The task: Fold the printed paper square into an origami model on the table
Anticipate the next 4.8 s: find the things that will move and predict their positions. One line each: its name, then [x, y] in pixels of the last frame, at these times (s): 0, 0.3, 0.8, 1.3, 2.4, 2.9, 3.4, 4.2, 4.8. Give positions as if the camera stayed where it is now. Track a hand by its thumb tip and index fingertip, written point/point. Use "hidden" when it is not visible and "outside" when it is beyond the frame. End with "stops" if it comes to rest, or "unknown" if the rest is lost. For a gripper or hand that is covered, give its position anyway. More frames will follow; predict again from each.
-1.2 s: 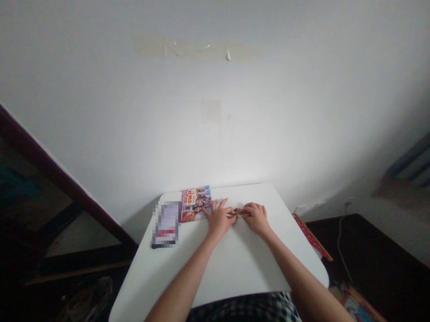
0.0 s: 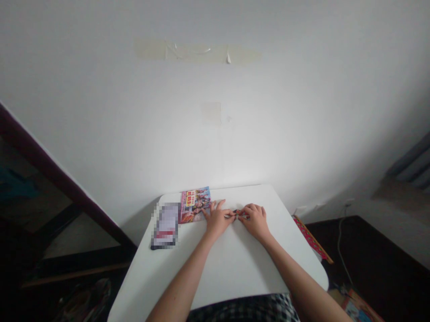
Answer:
right hand: [240, 217]/[240, 215] [241, 217]/[240, 215] [247, 218]/[239, 215] [241, 217]/[240, 216] [249, 217]/[240, 214] [246, 216]/[241, 214] [249, 219]/[239, 215] [240, 220]/[238, 218] [240, 215]/[240, 218]

